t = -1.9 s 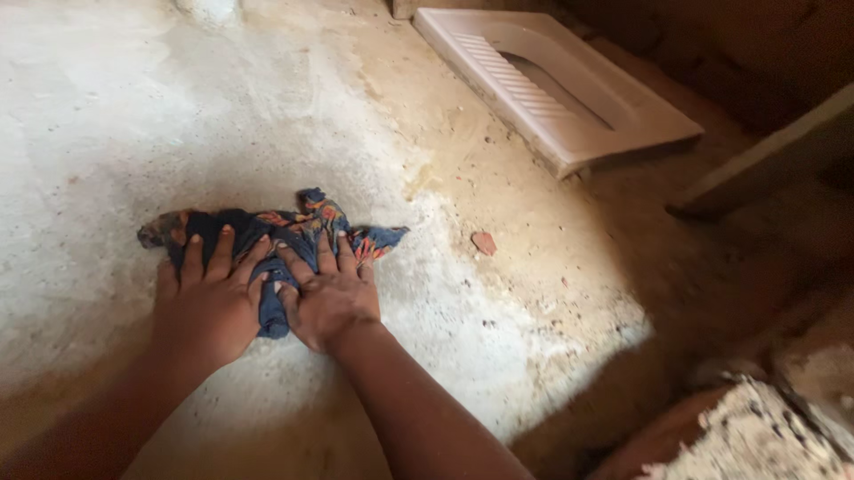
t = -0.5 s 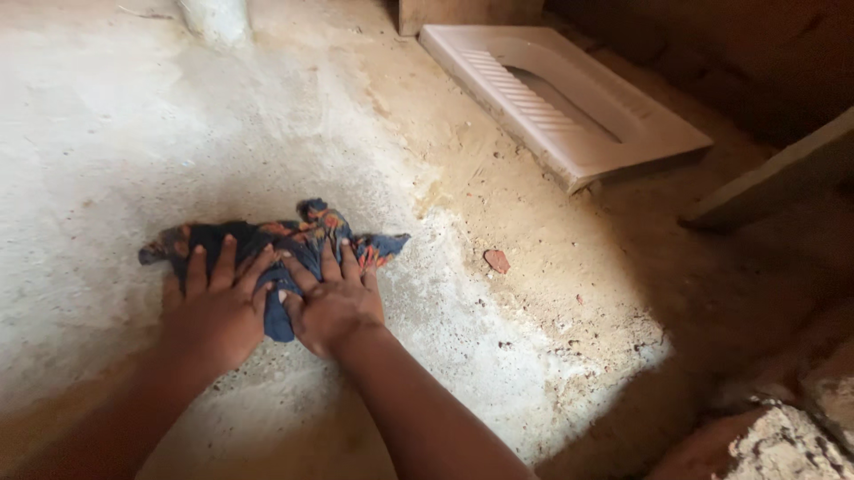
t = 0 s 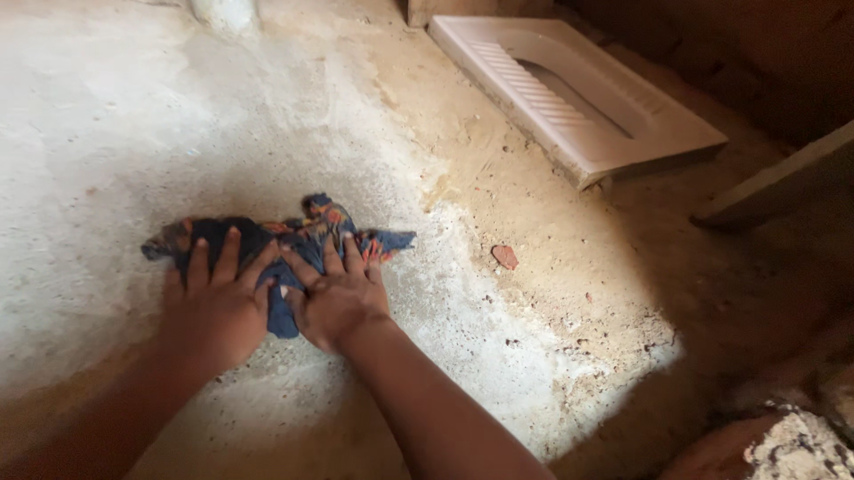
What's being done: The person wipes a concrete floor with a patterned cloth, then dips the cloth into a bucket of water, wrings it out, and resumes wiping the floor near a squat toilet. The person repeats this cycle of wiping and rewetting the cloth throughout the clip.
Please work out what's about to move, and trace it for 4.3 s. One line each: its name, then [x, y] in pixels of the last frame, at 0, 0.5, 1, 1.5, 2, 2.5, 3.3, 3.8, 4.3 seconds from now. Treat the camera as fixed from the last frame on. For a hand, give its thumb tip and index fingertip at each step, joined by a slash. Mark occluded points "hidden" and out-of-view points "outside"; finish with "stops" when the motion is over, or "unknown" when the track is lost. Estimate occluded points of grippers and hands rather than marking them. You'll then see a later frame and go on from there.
navy cloth with orange floral pattern: [276, 253] [278, 235] [273, 270] [277, 227] [276, 258] [279, 258] [301, 252] [355, 249] [363, 242]
left hand: [268, 290]/[269, 245] [269, 268]/[270, 223] [264, 314]/[266, 262] [270, 261]/[270, 213] [271, 298]/[269, 254] [273, 303]/[275, 257] [300, 286]/[296, 242] [359, 281]/[361, 238] [360, 260]/[362, 223]
right hand: [287, 294]/[287, 242] [287, 270]/[288, 224] [284, 321]/[283, 266] [290, 265]/[290, 219] [286, 304]/[289, 251] [292, 306]/[293, 256] [318, 287]/[325, 245] [377, 286]/[381, 242] [379, 274]/[385, 232]

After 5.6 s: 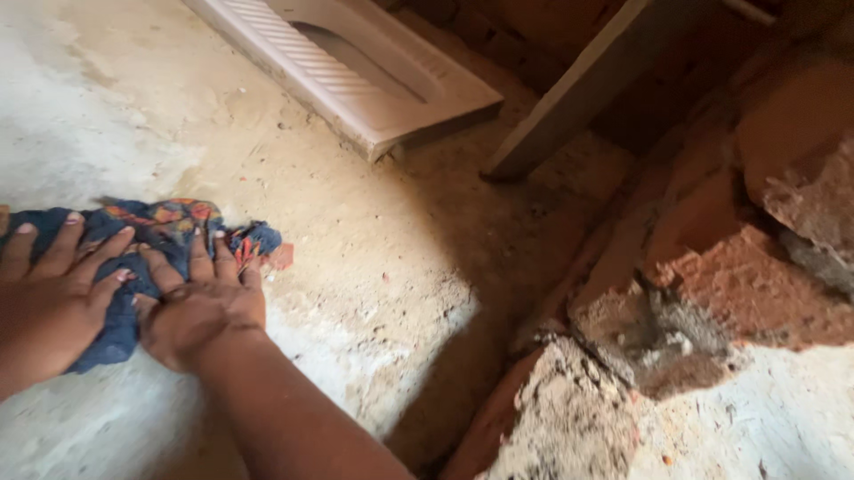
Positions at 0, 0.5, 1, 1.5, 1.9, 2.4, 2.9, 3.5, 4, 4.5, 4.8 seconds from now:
navy cloth with orange floral pattern: [133, 253] [120, 290] [131, 260] [123, 276] [122, 289] [109, 254] [69, 292] outside outside outside outside
left hand: [114, 287]/[117, 244] [115, 345]/[114, 282] [102, 305]/[111, 275] [88, 340]/[86, 315] [96, 333]/[106, 297] [110, 286]/[109, 237] [67, 347]/[50, 284] outside outside outside outside
right hand: [135, 301]/[152, 244] [135, 361]/[150, 294] [130, 307]/[140, 250] [124, 334]/[134, 272] [114, 356]/[126, 288] [125, 300]/[135, 239] [83, 361]/[91, 290] [1, 339]/[23, 265] outside/[17, 298] outside outside

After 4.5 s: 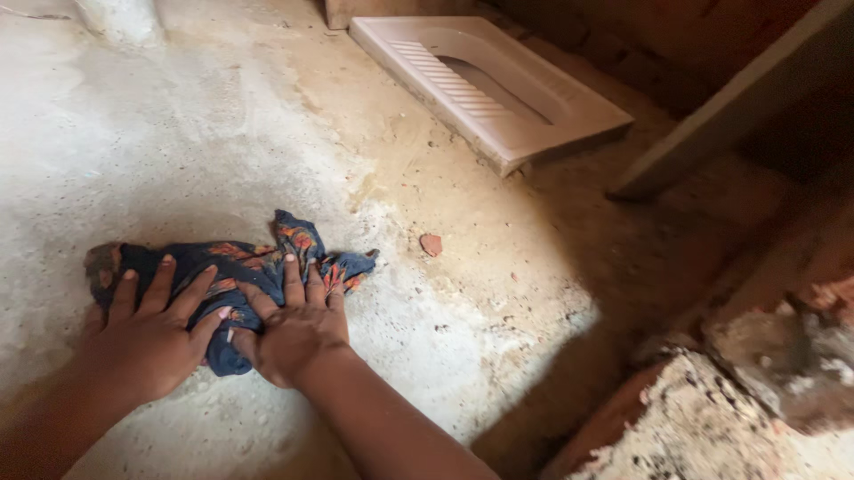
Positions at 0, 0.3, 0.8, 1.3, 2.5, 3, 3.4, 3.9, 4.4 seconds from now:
navy cloth with orange floral pattern: [229, 276] [232, 248] [218, 266] [215, 266] [204, 279] [203, 260] [180, 283] [153, 269] [143, 261]
left hand: [221, 321]/[205, 267] [227, 274]/[211, 234] [209, 305]/[198, 258] [207, 306]/[196, 255] [192, 323]/[187, 266] [196, 289]/[190, 242] [170, 324]/[160, 269] [142, 296]/[122, 249] [136, 300]/[120, 244]
right hand: [233, 337]/[245, 278] [240, 291]/[249, 241] [221, 317]/[237, 259] [219, 320]/[232, 262] [202, 335]/[219, 273] [209, 301]/[219, 246] [183, 343]/[200, 280] [155, 313]/[165, 260] [140, 300]/[156, 247]

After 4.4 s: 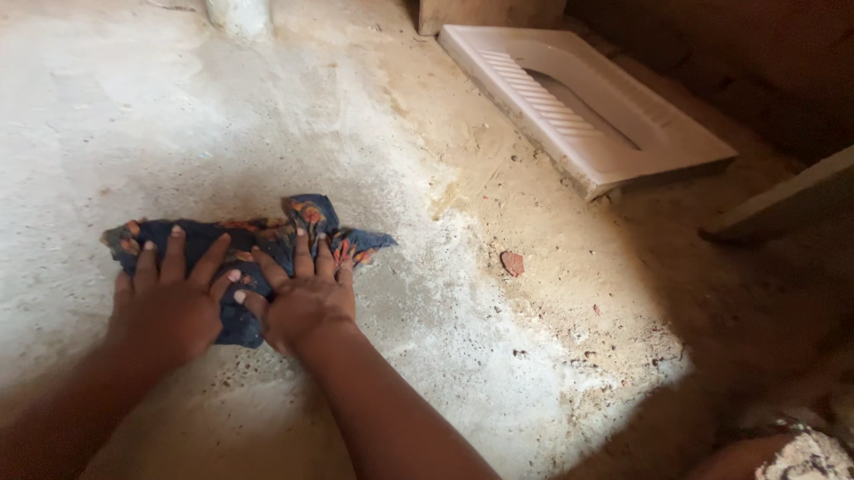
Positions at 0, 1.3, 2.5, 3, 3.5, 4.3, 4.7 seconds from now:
navy cloth with orange floral pattern: [243, 256] [240, 257] [237, 262] [289, 283] [294, 251] [348, 281] [362, 252]
left hand: [230, 293]/[223, 237] [231, 289]/[224, 241] [226, 309]/[219, 253] [281, 323]/[285, 268] [292, 273]/[291, 226] [342, 317]/[343, 265] [360, 276]/[359, 232]
right hand: [241, 295]/[257, 245] [240, 300]/[257, 247] [232, 317]/[248, 258] [289, 338]/[310, 278] [303, 286]/[315, 240] [365, 320]/[372, 269] [379, 279]/[382, 234]

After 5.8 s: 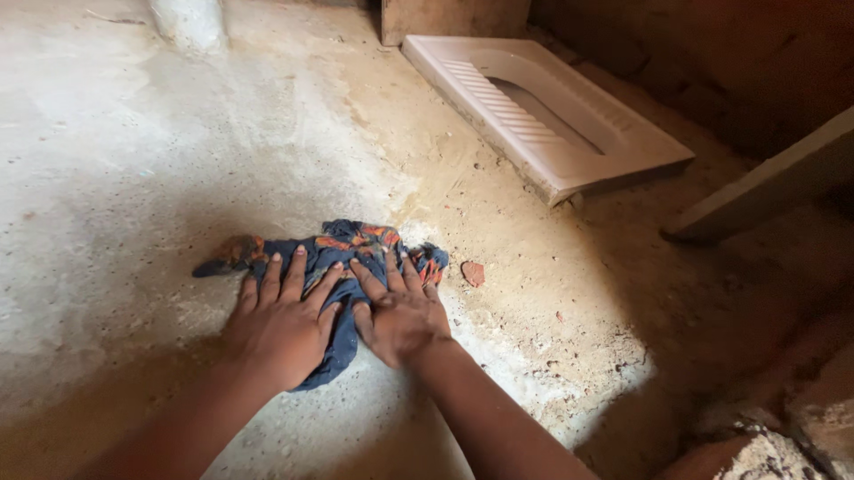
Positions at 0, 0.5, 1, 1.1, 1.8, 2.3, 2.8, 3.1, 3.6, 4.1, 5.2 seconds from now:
navy cloth with orange floral pattern: [334, 277] [346, 262] [351, 278] [353, 280] [354, 270] [353, 295] [351, 281] [352, 280] [353, 282] [350, 277] [335, 274]
left hand: [335, 309]/[333, 265] [348, 282]/[347, 243] [349, 316]/[348, 271] [347, 321]/[348, 275] [349, 285]/[352, 242] [337, 337]/[342, 285] [347, 302]/[352, 256] [348, 300]/[352, 255] [344, 320]/[351, 270] [345, 300]/[350, 256] [328, 304]/[337, 256]
right hand: [356, 307]/[356, 261] [368, 280]/[369, 240] [371, 310]/[377, 265] [373, 314]/[377, 268] [374, 296]/[377, 253] [370, 332]/[376, 283] [369, 313]/[374, 264] [368, 306]/[375, 260] [373, 317]/[376, 270] [369, 305]/[370, 261] [352, 301]/[358, 256]

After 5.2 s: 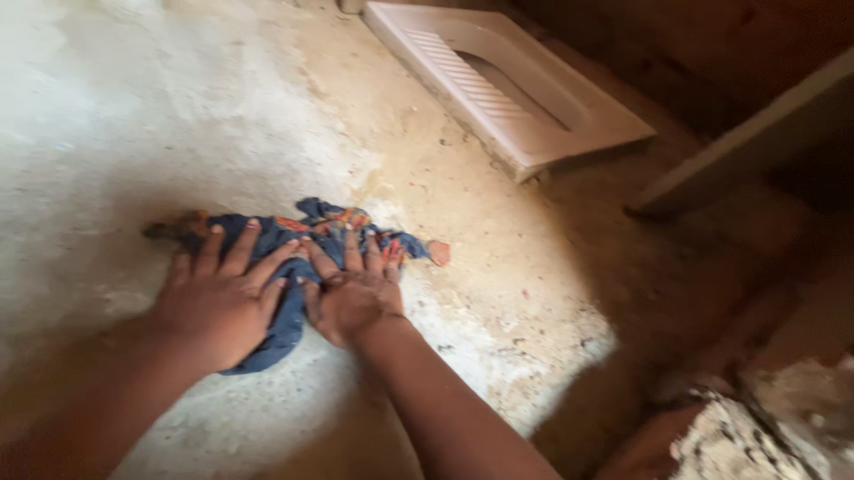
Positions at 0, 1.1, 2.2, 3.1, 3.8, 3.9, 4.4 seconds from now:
navy cloth with orange floral pattern: [287, 259] [172, 292] [227, 292] [268, 238] [300, 240] [302, 237] [303, 254]
left hand: [280, 289]/[289, 240] [156, 334]/[162, 269] [224, 324]/[220, 265] [264, 266]/[265, 218] [297, 259]/[305, 217] [299, 250]/[305, 208] [298, 284]/[305, 237]
right hand: [305, 286]/[311, 239] [174, 336]/[187, 272] [241, 329]/[257, 271] [286, 266]/[294, 224] [318, 258]/[326, 220] [320, 254]/[328, 217] [321, 278]/[324, 235]

